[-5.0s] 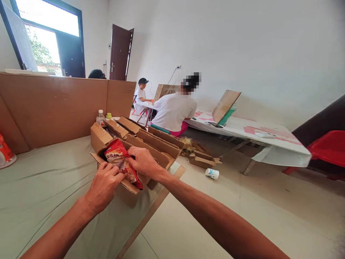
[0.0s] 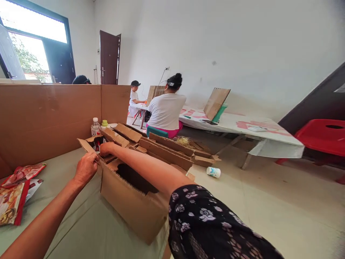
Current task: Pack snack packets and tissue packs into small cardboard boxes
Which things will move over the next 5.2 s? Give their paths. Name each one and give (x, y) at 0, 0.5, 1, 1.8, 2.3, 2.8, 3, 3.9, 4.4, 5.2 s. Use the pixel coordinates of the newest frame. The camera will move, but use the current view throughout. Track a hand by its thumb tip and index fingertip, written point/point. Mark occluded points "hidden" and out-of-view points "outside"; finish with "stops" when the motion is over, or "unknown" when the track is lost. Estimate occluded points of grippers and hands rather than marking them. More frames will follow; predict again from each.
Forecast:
white Super Meal snack packet: hidden (95, 139) (93, 130) (28, 187) stops
large red snack packet: hidden hidden hidden hidden hidden hidden (171, 169) (181, 147) (114, 169) (26, 198)
small cardboard box with notched flaps: (93, 147) (98, 155) (102, 150) stops
long narrow cardboard box: (153, 168) (153, 168) (153, 168) (153, 168) (153, 168) (160, 166) (158, 168) (164, 172) (157, 174) (143, 177)
left hand: (101, 161)/(98, 158) (101, 159)/(98, 155) (51, 227)/(59, 203) (7, 254)/(14, 246) (25, 240)/(27, 222) (143, 166)/(159, 157) (146, 168)/(158, 170) (151, 176)/(155, 176) (9, 242)/(7, 238) outside
right hand: (96, 155)/(97, 151) (100, 137)/(102, 136) (88, 133)/(91, 141) outside (174, 169)/(165, 158) (181, 177)/(167, 171) (179, 167)/(166, 165) (176, 142)/(190, 159) unknown

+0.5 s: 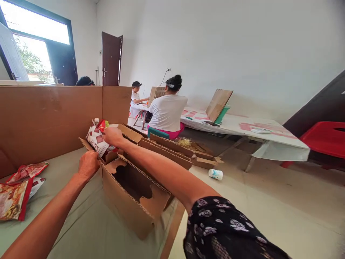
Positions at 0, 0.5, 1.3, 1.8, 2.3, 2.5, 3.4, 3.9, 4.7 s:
white Super Meal snack packet: (97, 139) (95, 130) (32, 184) stops
large red snack packet: hidden hidden hidden hidden hidden (171, 170) (182, 148) (116, 168) (30, 195)
long narrow cardboard box: (154, 168) (154, 168) (154, 168) (154, 168) (161, 167) (159, 168) (165, 172) (158, 174) (144, 177)
left hand: (102, 159)/(99, 154) (54, 223)/(62, 200) (12, 247)/(18, 240) (30, 234)/(32, 217) (143, 166)/(160, 157) (147, 167)/(159, 170) (151, 176)/(156, 176) (15, 235)/(13, 231) outside
right hand: (102, 137)/(105, 136) (90, 132)/(93, 141) outside (174, 169)/(166, 159) (181, 177)/(167, 171) (180, 167)/(167, 165) (177, 143)/(191, 160) unknown

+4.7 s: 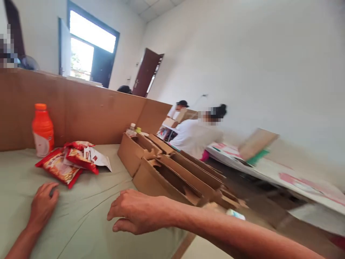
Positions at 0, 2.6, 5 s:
purple tissue pack: hidden (135, 125) (88, 135)
left hand: (59, 186)/(61, 186) (122, 180)/(119, 176) (121, 179)/(118, 176)
right hand: (116, 232)/(110, 223) (131, 122)/(131, 113) (95, 150)/(89, 146)

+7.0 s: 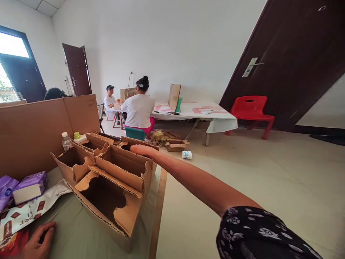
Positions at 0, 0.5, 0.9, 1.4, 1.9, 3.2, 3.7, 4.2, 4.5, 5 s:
bunch of beige and orange snack packets: hidden hidden hidden hidden (10, 227) hidden hidden hidden hidden outside
left hand: (52, 230)/(54, 227) (52, 229)/(53, 228) (51, 233)/(55, 230) (61, 232)/(60, 227) (65, 235)/(63, 227) (56, 232)/(58, 231) (56, 233)/(59, 232) (55, 232)/(58, 232) (54, 233)/(58, 233) (56, 233)/(59, 235)
right hand: (129, 158)/(129, 155) (133, 156)/(133, 152) (132, 150)/(133, 146) unknown

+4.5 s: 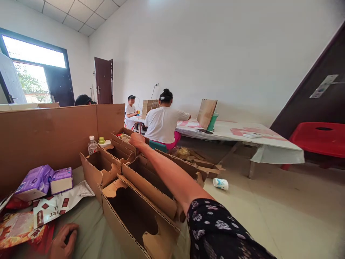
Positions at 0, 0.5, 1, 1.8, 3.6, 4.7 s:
small open cardboard box: (137, 223) (137, 223) (137, 223) (137, 223) outside hidden
multicolored snack packet: (125, 137) (127, 136) (85, 160) outside stops
left hand: (76, 230)/(78, 230) (76, 230)/(78, 233) (86, 239)/(84, 231) (81, 240)/(79, 230) unknown
right hand: (128, 143)/(131, 140) (132, 131)/(133, 131) unknown

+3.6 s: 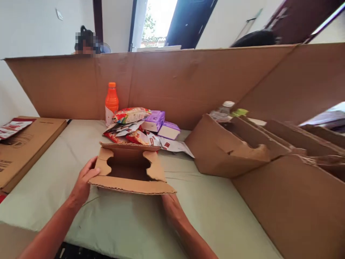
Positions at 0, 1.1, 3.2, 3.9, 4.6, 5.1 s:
small open cardboard box: (129, 171) (126, 170) (131, 177) (131, 173) (136, 175) (138, 170)
multicolored snack packet: (131, 115) (131, 115) (140, 149) (132, 168) (127, 168) (140, 166)
left hand: (101, 167)/(103, 156) (102, 174)/(109, 167) (108, 175)/(111, 145) (93, 175)/(90, 147) (106, 180)/(111, 161) (108, 178)/(115, 163)
right hand: (160, 184)/(148, 177) (168, 177)/(158, 168) (168, 148)/(175, 160) (150, 163)/(143, 159) (145, 171)/(127, 168) (163, 154)/(148, 145)

